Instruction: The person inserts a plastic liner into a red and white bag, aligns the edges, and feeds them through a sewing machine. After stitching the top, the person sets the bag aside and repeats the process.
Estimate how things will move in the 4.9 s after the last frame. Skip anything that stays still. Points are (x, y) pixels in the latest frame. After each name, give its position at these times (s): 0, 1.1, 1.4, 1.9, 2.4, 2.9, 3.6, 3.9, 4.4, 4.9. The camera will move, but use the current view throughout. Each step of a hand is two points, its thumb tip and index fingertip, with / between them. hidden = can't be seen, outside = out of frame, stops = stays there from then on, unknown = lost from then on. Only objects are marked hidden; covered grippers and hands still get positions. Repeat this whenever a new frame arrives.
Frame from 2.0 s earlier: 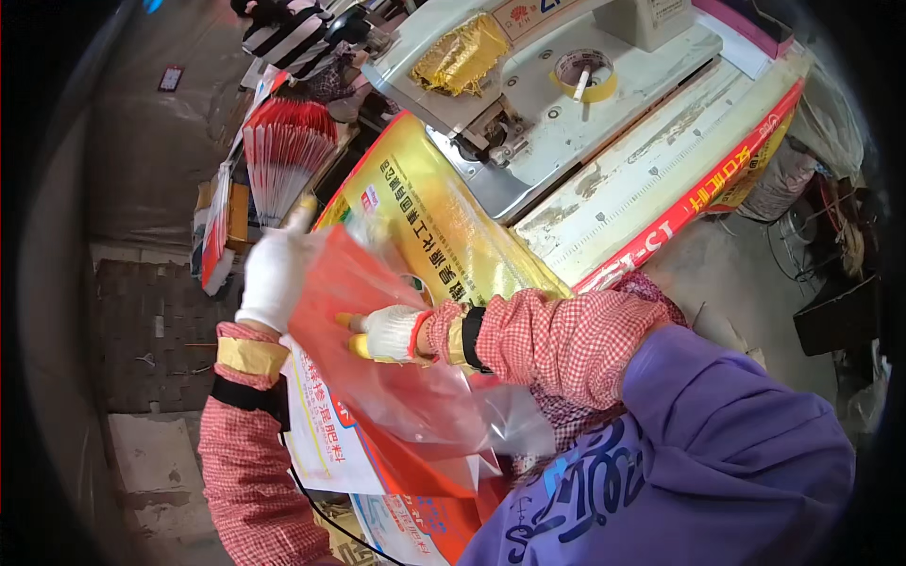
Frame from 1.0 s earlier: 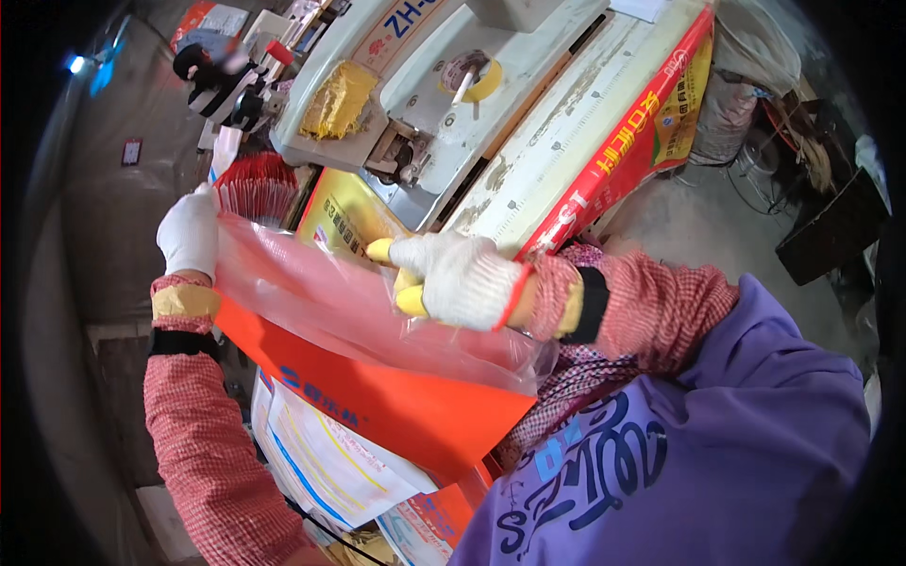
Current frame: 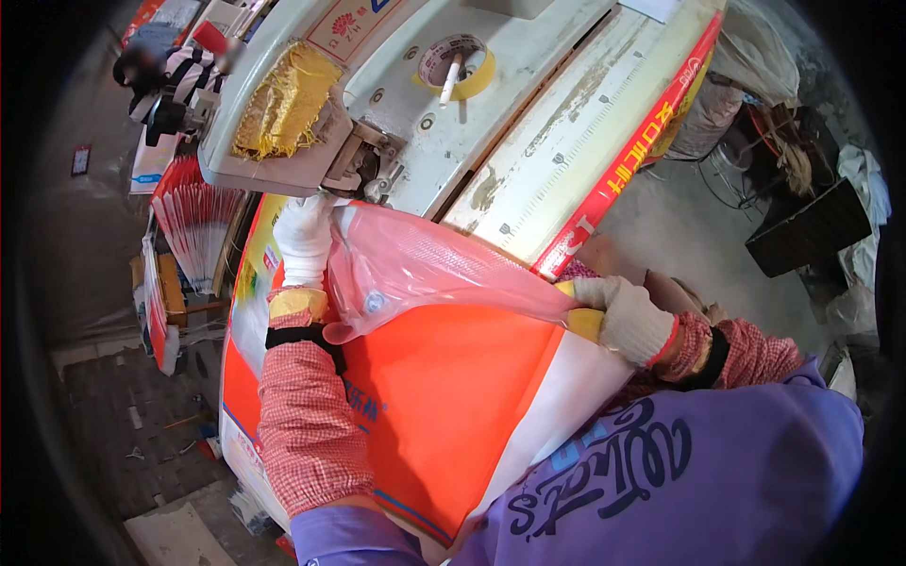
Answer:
red and white bag with clear liner: (439, 389) (330, 315) (298, 256) (297, 330) (329, 363) (252, 300) (303, 386) (313, 324) (236, 280) (224, 321)
left hand: (327, 202)/(323, 195) (270, 204)/(267, 197) (449, 308)/(440, 271) (320, 514)/(287, 509) (527, 496)/(518, 488) (429, 448)/(416, 443) (524, 544)/(512, 544) (551, 469)/(541, 455) (390, 315)/(401, 310) (307, 418)/(306, 426)
right hand: (563, 323)/(547, 309) (372, 224)/(369, 216) (368, 230)/(369, 218) (358, 232)/(357, 217) (400, 271)/(397, 235) (376, 267)/(377, 266) (348, 290)/(355, 292) (368, 226)/(363, 242) (375, 254)/(371, 248) (353, 285)/(346, 266)

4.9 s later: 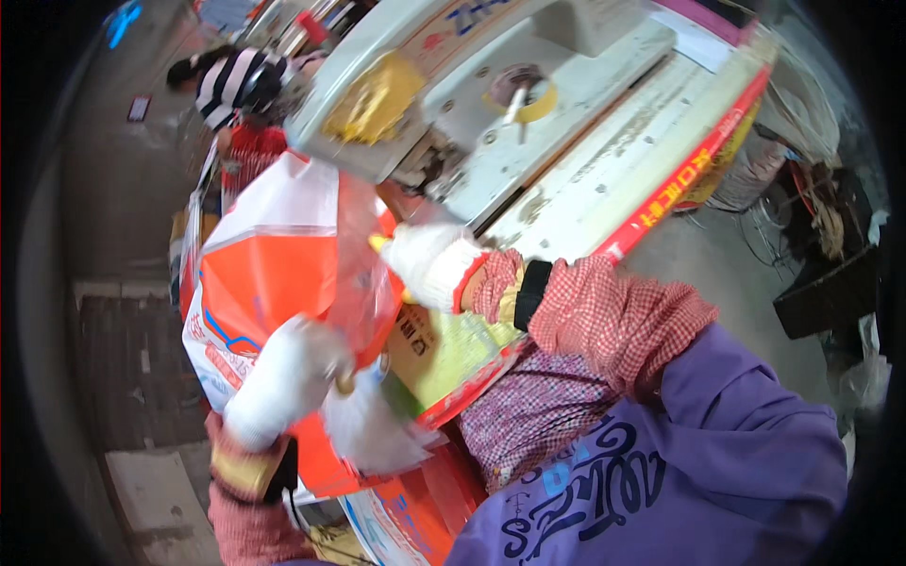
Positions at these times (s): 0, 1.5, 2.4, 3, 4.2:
red and white bag with clear liner: (276, 276) (317, 424) (357, 471) (351, 459) (441, 503)
left hand: (333, 378)/(331, 385) (314, 471)/(313, 465) (441, 540)/(432, 532) (455, 537)/(443, 529) (556, 516)/(563, 521)
right hand: (401, 271)/(397, 253) (424, 545)/(419, 540) (433, 332)/(416, 307) (412, 408)/(399, 396) (472, 411)/(469, 405)

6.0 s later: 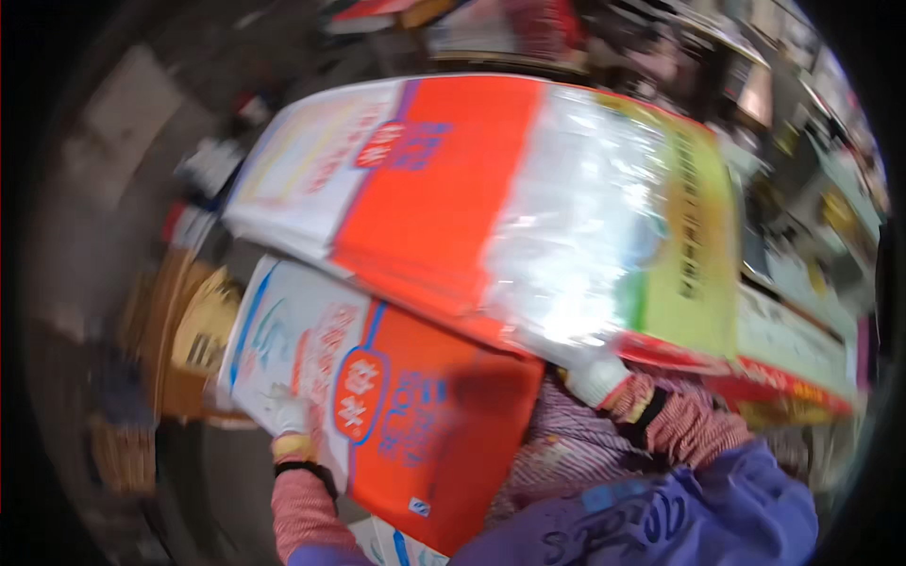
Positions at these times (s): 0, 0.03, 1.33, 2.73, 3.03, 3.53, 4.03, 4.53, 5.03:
red and white bag with clear liner: (375, 396) (372, 396) (428, 421) stops
red and white bag with clear liner: (403, 177) (403, 177) (412, 162) (465, 262) (451, 271) (464, 176) (544, 219) (545, 232) (521, 311)
left hand: (306, 394)/(282, 385) (308, 381)/(284, 368) (521, 204)/(504, 200) (696, 180)/(733, 153) (671, 176)/(670, 182) (698, 1)/outside (728, 31)/(720, 21) (742, 62)/(724, 44) (713, 135)/(709, 127)
right hand: (559, 363)/(557, 357) (560, 369)/(558, 364) (532, 167)/(535, 185) (582, 175)/(582, 149) (591, 226)/(570, 202) (477, 324)/(477, 316) (703, 320)/(708, 300) (717, 323)/(704, 320) (733, 333)/(730, 309)

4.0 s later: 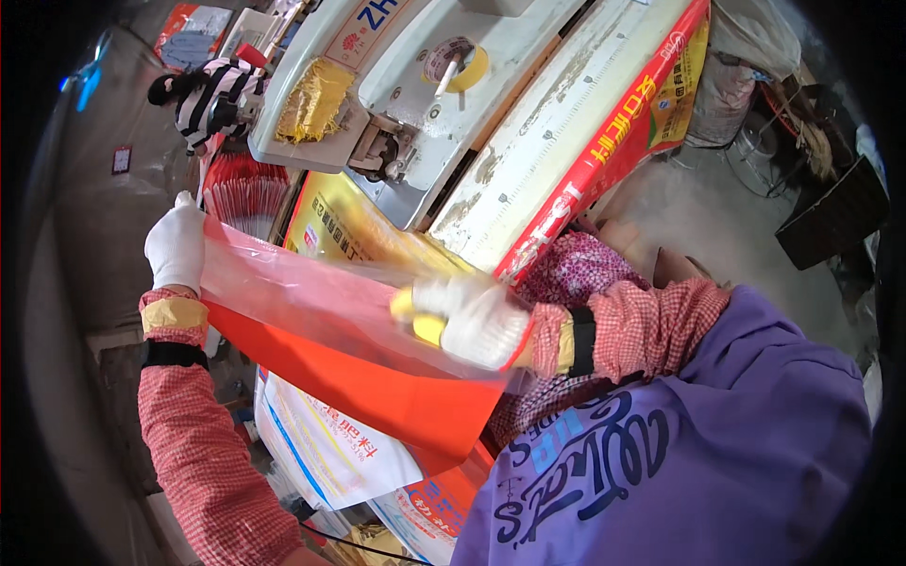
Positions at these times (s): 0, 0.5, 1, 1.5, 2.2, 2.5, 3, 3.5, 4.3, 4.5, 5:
red and white bag with clear liner: (347, 382) (355, 386) (405, 416) (446, 352) (426, 327) (355, 303) (338, 323) (312, 291) (299, 293) (289, 267) (325, 295)
left hand: (188, 214)/(184, 212) (213, 194)/(207, 197) (308, 181)/(303, 179) (356, 180)/(357, 171) (325, 163)/(323, 160) (276, 177)/(276, 173) (441, 259)/(465, 220) (430, 442)/(411, 442) (431, 438)/(420, 443) (429, 409)/(393, 384) (530, 385)/(522, 380)
right hand: (420, 337)/(415, 307) (424, 328)/(435, 314) (416, 345)/(399, 332) (536, 268)/(522, 269) (479, 257)/(498, 257) (389, 198)/(393, 193) (412, 202)/(405, 196) (402, 229)/(413, 223) (396, 246)/(404, 245) (387, 245)/(398, 242) (394, 209)/(380, 226)

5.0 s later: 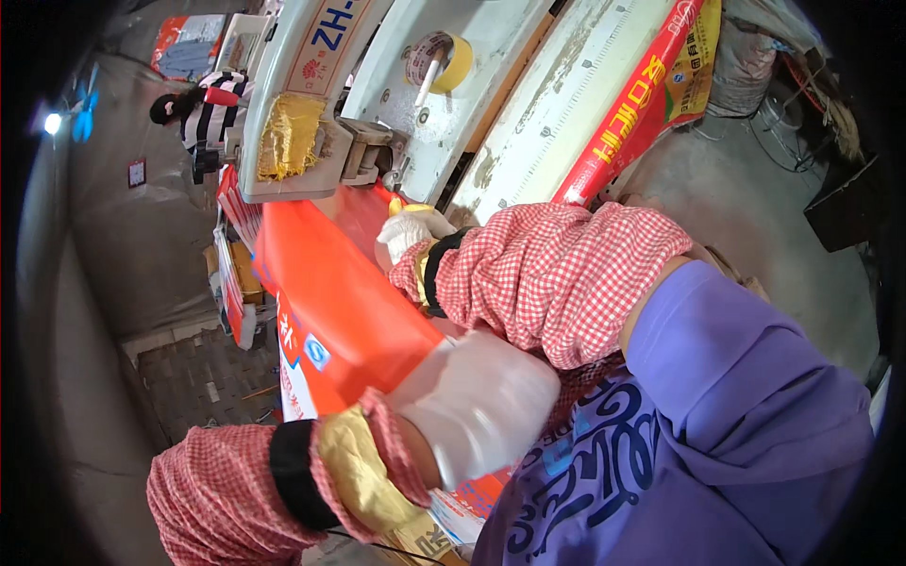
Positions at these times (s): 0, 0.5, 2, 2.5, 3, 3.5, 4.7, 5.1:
red and white bag with clear liner: (340, 304) (325, 285) (301, 365) (357, 364) (361, 442) (377, 458) (457, 514) (457, 514)
red and white bag with clear liner: hidden hidden (299, 501) (299, 501) (299, 501) (299, 501) (299, 501) (310, 437)
left hand: (526, 402)/(520, 397) (309, 337)/(302, 324) (355, 419)/(340, 409) (348, 437)/(349, 434) (437, 506)/(449, 486) (463, 500)/(454, 492) (463, 476)/(462, 481) (366, 369)/(359, 372)
right hand: (398, 216)/(385, 235) (474, 200)/(488, 205) (349, 327)/(343, 302) (453, 460)/(433, 448) (384, 324)/(365, 302) (421, 321)/(396, 308) (477, 382)/(470, 376) (497, 432)/(493, 429)

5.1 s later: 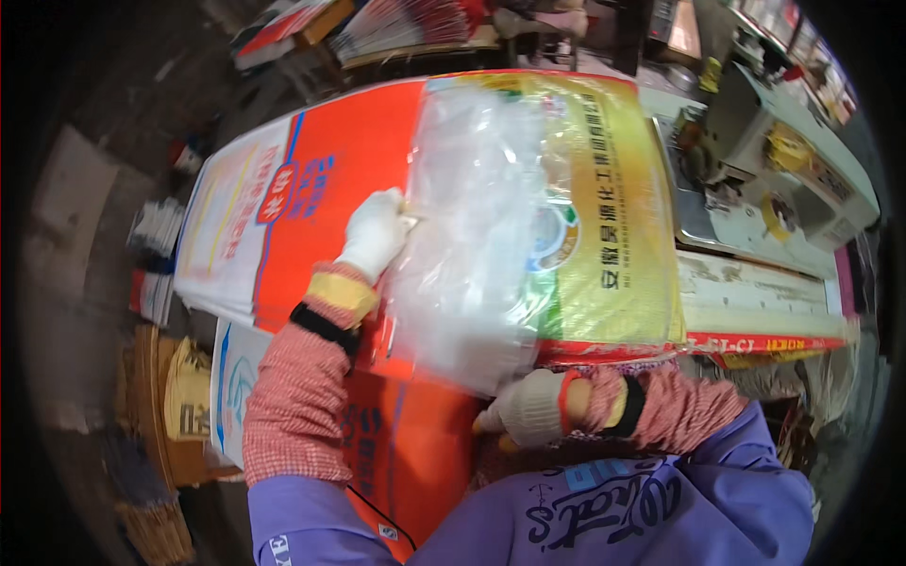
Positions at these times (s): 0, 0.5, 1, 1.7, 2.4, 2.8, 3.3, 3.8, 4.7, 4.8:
red and white bag with clear liner: (311, 205) (306, 203) (304, 245) (556, 274) (457, 301) (639, 287) (639, 320) (589, 299) (792, 326) (797, 321)
left hand: (410, 217)/(396, 210) (408, 242)/(404, 232) (293, 201)/(290, 204) (477, 364)/(471, 342) (448, 83)/(442, 82) outside outside outside (626, 161)/(627, 156) (634, 163)/(634, 158)
right hand: (503, 428)/(489, 419) (423, 174)/(433, 198) (528, 203)/(540, 196) (494, 192)/(495, 168) (430, 300)/(406, 265) (527, 410)/(517, 393) (686, 307)/(686, 253) (643, 293)/(628, 273) (693, 408)/(690, 416) (691, 412)/(685, 419)

